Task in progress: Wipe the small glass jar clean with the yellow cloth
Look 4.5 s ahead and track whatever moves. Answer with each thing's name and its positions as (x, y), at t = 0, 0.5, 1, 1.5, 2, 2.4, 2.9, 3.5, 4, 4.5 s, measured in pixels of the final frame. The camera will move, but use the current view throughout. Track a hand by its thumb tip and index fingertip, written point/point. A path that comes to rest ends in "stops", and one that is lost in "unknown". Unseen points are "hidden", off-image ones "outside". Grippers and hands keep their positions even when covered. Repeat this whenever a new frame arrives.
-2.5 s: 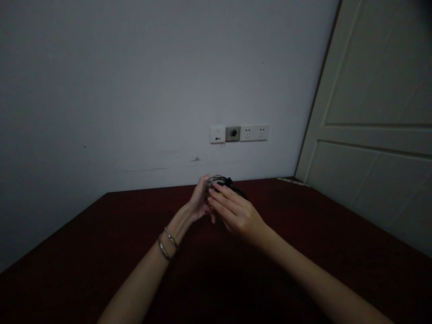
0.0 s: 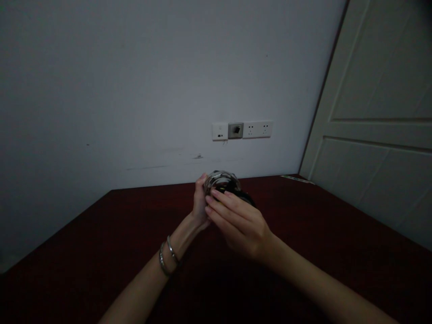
small glass jar: (221, 185) (217, 184) (215, 183) (211, 183) (215, 188) (217, 190) (222, 196) (221, 200) (221, 188) (221, 189)
yellow and black cloth: (240, 196) (241, 186) (239, 187) (246, 172) (241, 224) (236, 224) (229, 225) stops
left hand: (206, 173)/(221, 186) (202, 172)/(225, 185) (199, 171)/(224, 185) (195, 169)/(223, 185) (208, 178)/(221, 193) (213, 182)/(222, 197) (224, 204)/(222, 194) (227, 219)/(223, 187) (222, 207)/(213, 166) (220, 205)/(213, 168)
right hand: (223, 222)/(207, 211) (224, 219)/(210, 207) (224, 218)/(209, 207) (239, 194)/(227, 185) (225, 208)/(218, 207) (216, 225)/(210, 226) (227, 195)/(220, 194) (233, 213)/(223, 189) (229, 205)/(225, 175) (226, 204)/(226, 178)

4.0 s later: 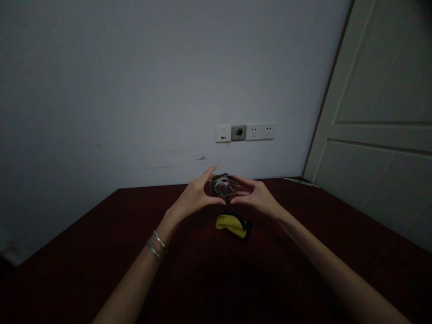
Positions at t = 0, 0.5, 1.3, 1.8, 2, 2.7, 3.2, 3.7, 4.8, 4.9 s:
small glass jar: (224, 187) (224, 189) (280, 215) (291, 225) (290, 224) (290, 225) (286, 227) stops
left hand: (225, 205)/(217, 166) (223, 204)/(217, 169) (287, 234)/(273, 202) (298, 243)/(282, 213) (297, 242)/(281, 214) (296, 242)/(280, 215) (271, 221)/(254, 198) (208, 212)/(202, 206) (203, 224)/(199, 215) (203, 225)/(199, 215)
right hand: (232, 203)/(228, 176) (229, 203)/(229, 178) (292, 230)/(284, 200) (301, 238)/(294, 207) (300, 237)/(293, 207) (299, 237)/(292, 208) (304, 225)/(301, 196) (237, 251)/(225, 231) (215, 262)/(210, 246) (216, 260)/(211, 245)

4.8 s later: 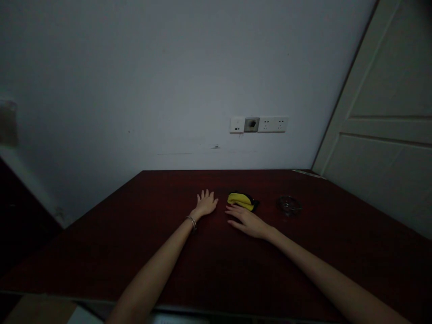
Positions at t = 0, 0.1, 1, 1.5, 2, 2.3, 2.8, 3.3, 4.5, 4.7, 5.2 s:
small glass jar: (288, 205) (288, 205) (288, 205) (288, 205) (288, 205) (288, 205) (288, 205) (288, 205) (292, 203) (292, 204) (270, 192)
left hand: (218, 199)/(213, 193) (218, 200)/(214, 193) (228, 200)/(225, 186) (228, 197)/(228, 194) (230, 193)/(228, 194) (227, 190)/(226, 192) (231, 197)/(227, 192) (269, 212)/(261, 188) (291, 214)/(287, 203) (291, 214)/(288, 204) (266, 202)/(265, 190)
right hand: (229, 223)/(225, 213) (230, 221)/(225, 212) (245, 201)/(241, 193) (240, 202)/(236, 198) (240, 201)/(236, 197) (257, 192)/(254, 181) (299, 198)/(302, 185) (297, 211)/(305, 186) (296, 213)/(304, 190) (295, 213)/(304, 189) (272, 201)/(283, 178)

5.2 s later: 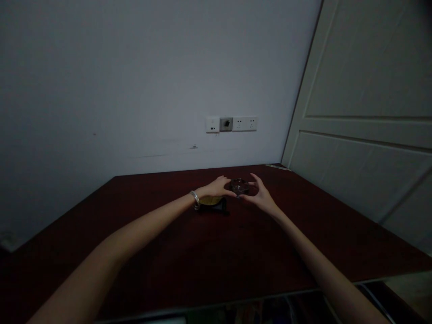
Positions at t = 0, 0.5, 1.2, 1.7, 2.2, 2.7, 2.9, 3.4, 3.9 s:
small glass jar: (239, 187) (176, 194) (150, 208) stops
yellow and black cloth: (212, 203) (212, 203) (212, 203) (212, 203) (212, 203) (212, 203) (212, 203) (208, 202) (202, 198)
left hand: (236, 197)/(236, 186) (172, 205)/(176, 193) (143, 221)/(147, 208) (143, 222)/(147, 207) (143, 222)/(147, 209) (143, 205)/(146, 186) (159, 199)/(163, 183) (188, 202)/(193, 189) (182, 199)/(194, 184)
right hand: (241, 195)/(250, 173) (178, 203)/(187, 176) (150, 219)/(158, 191) (149, 222)/(156, 193) (149, 222)/(156, 193) (190, 195)/(187, 182) (206, 195)/(204, 186) (216, 201)/(213, 198) (205, 189)/(199, 184)

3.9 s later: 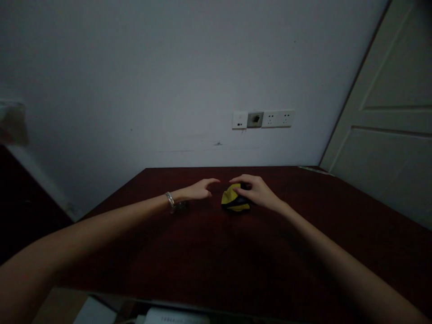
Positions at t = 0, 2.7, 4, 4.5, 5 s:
yellow and black cloth: (236, 198) (167, 230) stops
left hand: (211, 196)/(222, 182) (244, 204)/(236, 194) (247, 208)/(239, 198) (256, 208)/(247, 199) (250, 200)/(243, 191)
right hand: (236, 188)/(230, 183) (251, 208)/(250, 199) (339, 228)/(328, 211) unknown

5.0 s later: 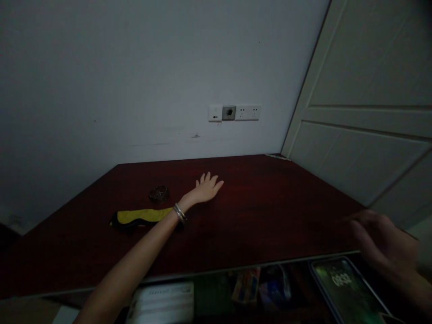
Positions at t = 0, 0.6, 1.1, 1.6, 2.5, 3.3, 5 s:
small glass jar: (159, 194) (159, 194) (159, 194) (159, 194) (159, 194) (159, 194) (189, 183)
yellow and black cloth: (140, 218) (140, 218) (140, 218) (140, 218) (150, 217) (160, 200) (191, 190)
left hand: (223, 182)/(217, 177) (190, 164)/(188, 155) (147, 178)/(150, 172) (144, 192)/(147, 186) (131, 221)/(138, 217) unknown
right hand: (352, 227)/(350, 226) (229, 198)/(223, 186) (199, 200)/(198, 179) (185, 202)/(186, 177) (171, 220)/(172, 213) (179, 190)/(175, 189) (191, 176)/(193, 174)

